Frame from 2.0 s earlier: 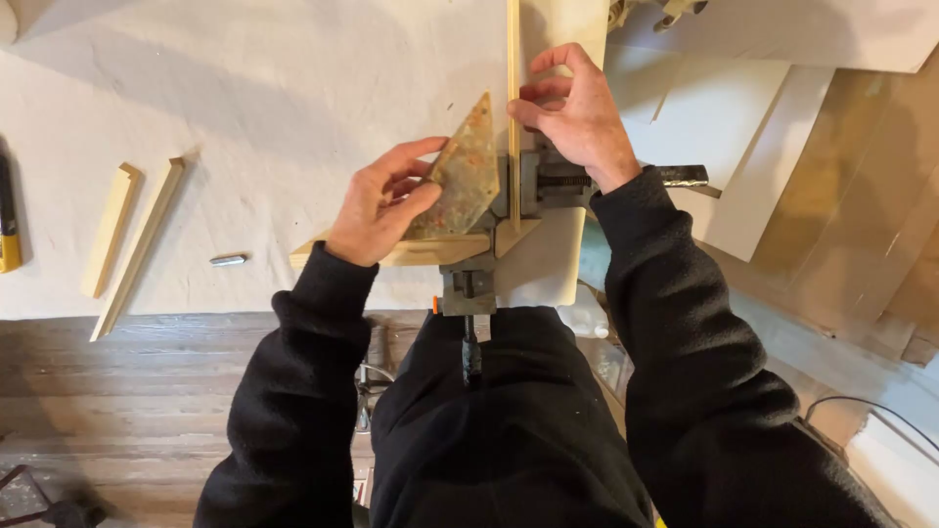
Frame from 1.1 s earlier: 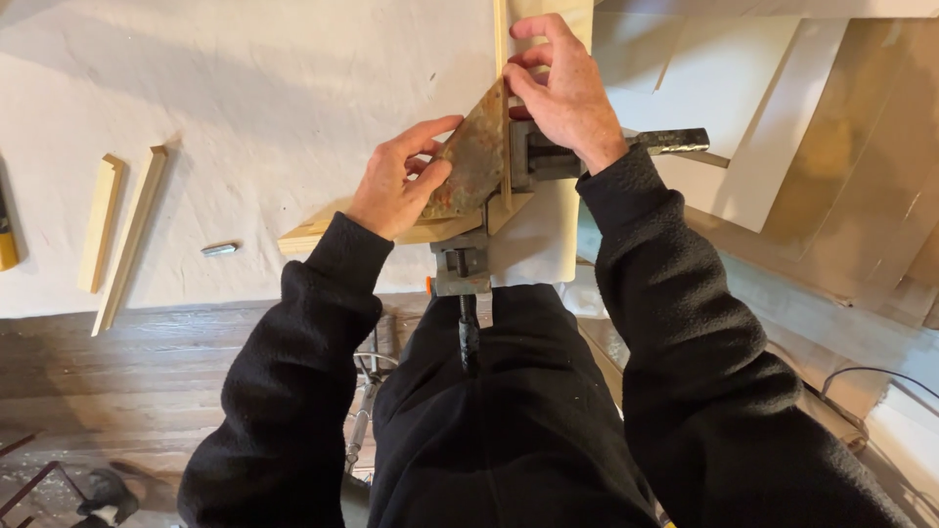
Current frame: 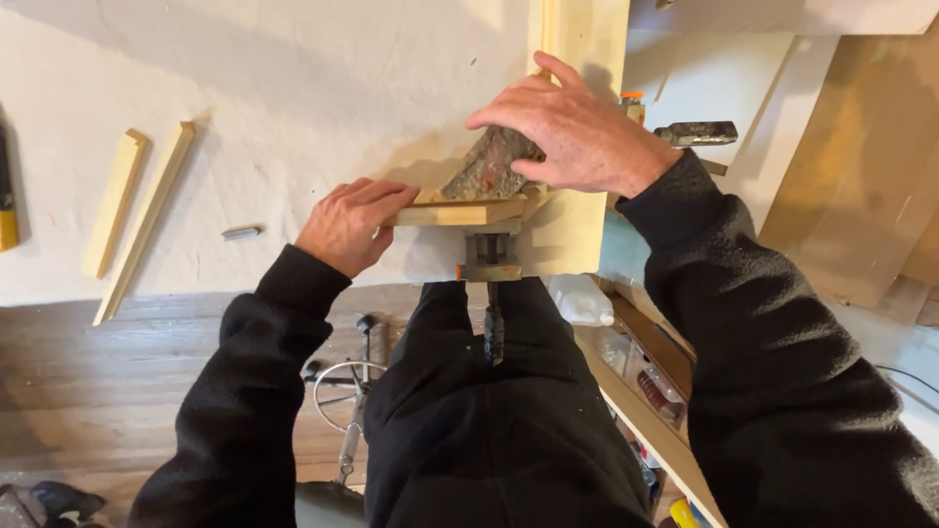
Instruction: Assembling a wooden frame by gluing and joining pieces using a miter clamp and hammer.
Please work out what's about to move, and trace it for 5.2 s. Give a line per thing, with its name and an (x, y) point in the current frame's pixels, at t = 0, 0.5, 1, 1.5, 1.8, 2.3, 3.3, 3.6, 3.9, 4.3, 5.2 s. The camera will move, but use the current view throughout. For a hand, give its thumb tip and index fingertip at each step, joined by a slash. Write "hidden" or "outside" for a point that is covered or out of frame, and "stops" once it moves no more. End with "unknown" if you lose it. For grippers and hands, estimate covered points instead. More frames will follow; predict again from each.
paint-stained triangular metal plate: (493, 164) (498, 153) (488, 151) (485, 132) (494, 134) (488, 131) (487, 137) (489, 130) (498, 141) (502, 140) (501, 129)
short mitered wooden molding: (433, 213) (433, 200) (442, 200) (436, 195) (450, 196) (453, 198) (450, 203) (451, 201) (455, 204) (452, 204) (451, 194)
left hand: (386, 216)/(413, 187) (383, 218)/(391, 208) (454, 227)/(482, 205) (460, 220)/(476, 200) (468, 220)/(478, 210) (474, 223)/(479, 210) (471, 224)/(477, 213) (477, 224)/(479, 210) (482, 228)/(485, 213) (494, 217)/(498, 201) (513, 219)/(529, 181)
right hand: (518, 170)/(476, 125) (510, 166)/(487, 122) (504, 164)/(483, 122) (563, 202)/(570, 184) (473, 331)/(488, 315) (485, 337)/(493, 328) (495, 333)/(479, 331) (497, 328)/(469, 324) (505, 327)/(467, 327) (552, 315)/(546, 290) (540, 12)/outside

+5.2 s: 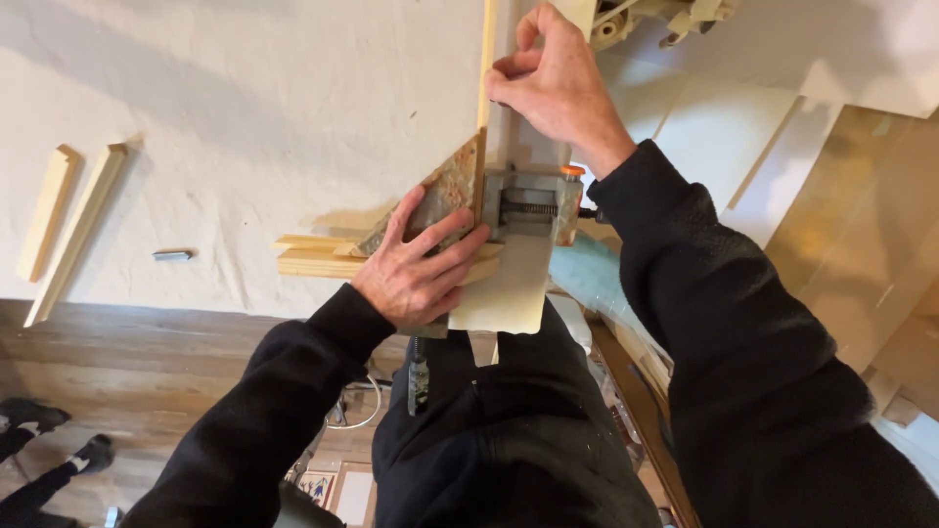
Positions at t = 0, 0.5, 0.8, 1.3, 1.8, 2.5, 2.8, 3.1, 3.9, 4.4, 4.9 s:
paint-stained triangular metal plate: (445, 194) (437, 190) (440, 191) (433, 192) (432, 193) (430, 188) (428, 191) (430, 181) (449, 176) (437, 161) (424, 212)
short mitered wooden molding: (381, 260) (383, 260) (380, 256) (380, 261) (375, 262) (373, 260) (376, 262) (372, 260) (451, 276) (446, 263) (377, 277)
long mitered wooden molding: (486, 88) (463, 91) stops
black clamp screw handle: (602, 214) (602, 214) (629, 198) (630, 200) (624, 202) (619, 199) (612, 201) (618, 196) (600, 237) stops
left hand: (450, 288)/(468, 252) (453, 284)/(469, 251) (449, 283)/(467, 247) (450, 281)/(464, 249) (446, 282)/(460, 248) (448, 277)/(455, 250) (446, 279)/(456, 248) (450, 276)/(460, 247) (445, 291)/(452, 254) (432, 282)/(449, 243) (299, 257)/(311, 236)
right hand: (494, 76)/(520, 51) (511, 122)/(524, 73) (620, 217)/(619, 191) (621, 201)/(619, 170) (631, 177)/(622, 196) (629, 189)/(620, 185) (587, 197)/(618, 192) (611, 206)/(638, 214) (443, 378)/(416, 399) (405, 356)/(473, 337) (384, 306)/(460, 282)

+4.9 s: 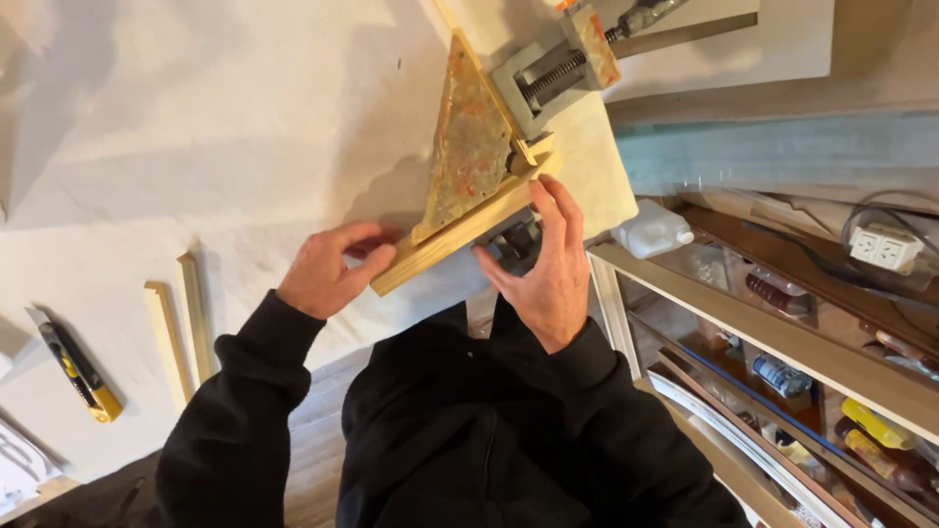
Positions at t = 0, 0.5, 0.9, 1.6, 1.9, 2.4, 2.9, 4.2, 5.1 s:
left hand: (387, 249)/(387, 229) (392, 251)/(401, 232) (389, 249)/(400, 227) (394, 245)/(403, 224) (390, 247)/(399, 222) (389, 250)/(397, 224) (388, 248)/(395, 223) (385, 244)/(395, 220) (393, 235)/(393, 202)
right hand: (479, 250)/(535, 180) (483, 245)/(516, 196) (481, 246)/(511, 201) (479, 250)/(510, 201) (482, 249)/(511, 200) (488, 253)/(519, 196) (486, 252)/(517, 195) (529, 176)/(540, 172) (525, 171)/(538, 171)

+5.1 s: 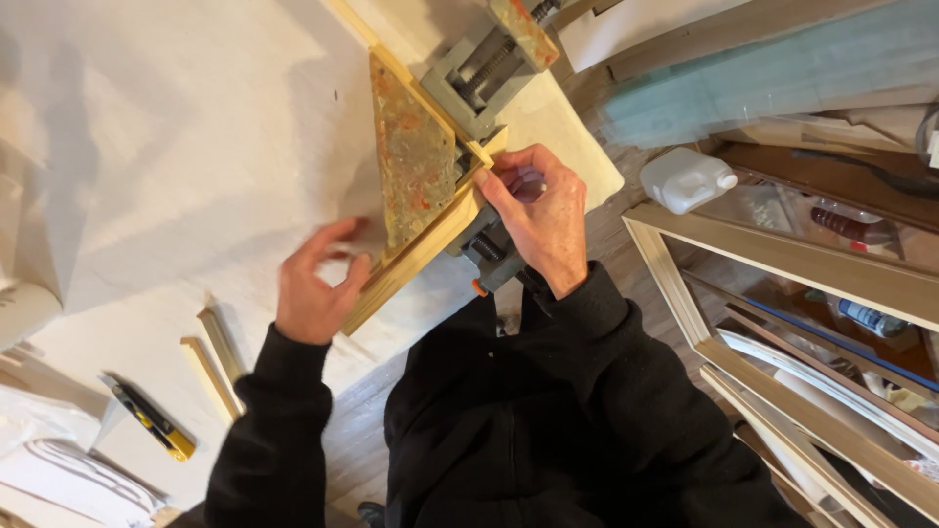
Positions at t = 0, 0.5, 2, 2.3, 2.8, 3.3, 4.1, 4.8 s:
short mitered wooden molding: (425, 245) (443, 232) (433, 240) stops
left hand: (375, 265)/(371, 233) (451, 229)/(478, 166) (453, 223)/(476, 157) (452, 225)/(476, 159) (456, 222)/(478, 157) (457, 220)/(479, 157) (459, 216)/(480, 151) (462, 212)/(479, 156)
right hand: (481, 175)/(497, 170) (489, 173)/(502, 169) (465, 222)/(508, 178) (473, 224)/(509, 184) (543, 286)/(563, 246) (561, 314)/(569, 287) (553, 294)/(562, 284) (532, 291)/(551, 280)

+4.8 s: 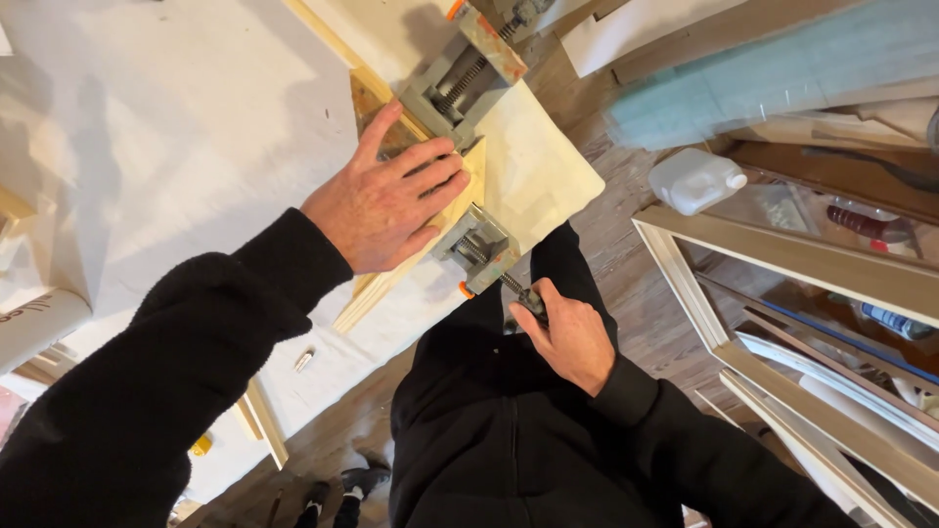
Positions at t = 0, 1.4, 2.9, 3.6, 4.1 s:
short mitered wooden molding: (414, 252) (390, 253) stops
black clamp screw handle: (537, 308) (551, 309) (436, 463) (436, 463) hidden
black clamp screw handle: hidden (573, 9) (353, 261) stops
small strip of metal V-nails: (304, 359) (304, 359) (348, 497) outside outside
left hand: (441, 228)/(458, 173) (570, 280)/(575, 308) (376, 473)/(370, 457) (390, 490)/(391, 476) (377, 498)/(381, 489)
right hand: (514, 308)/(535, 297) (567, 24)/outside (388, 467)/(341, 467) (392, 483)/(358, 490) (390, 478)/(359, 485)

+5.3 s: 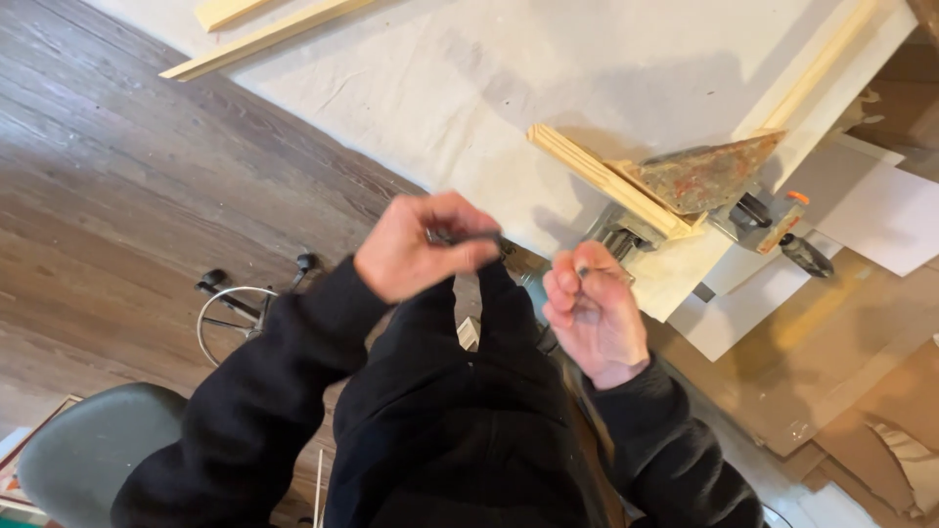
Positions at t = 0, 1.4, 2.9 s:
small strip of metal V-nails: (477, 238) (477, 133) (477, 133)
single metal V-nail: (582, 271) (541, 284) (526, 311)
left hand: (490, 250)/(494, 236) (536, 305)/(527, 291) (484, 276)/(464, 264)
right hand: (590, 276)/(585, 270) (548, 292)/(542, 295) (527, 321)/(525, 314)

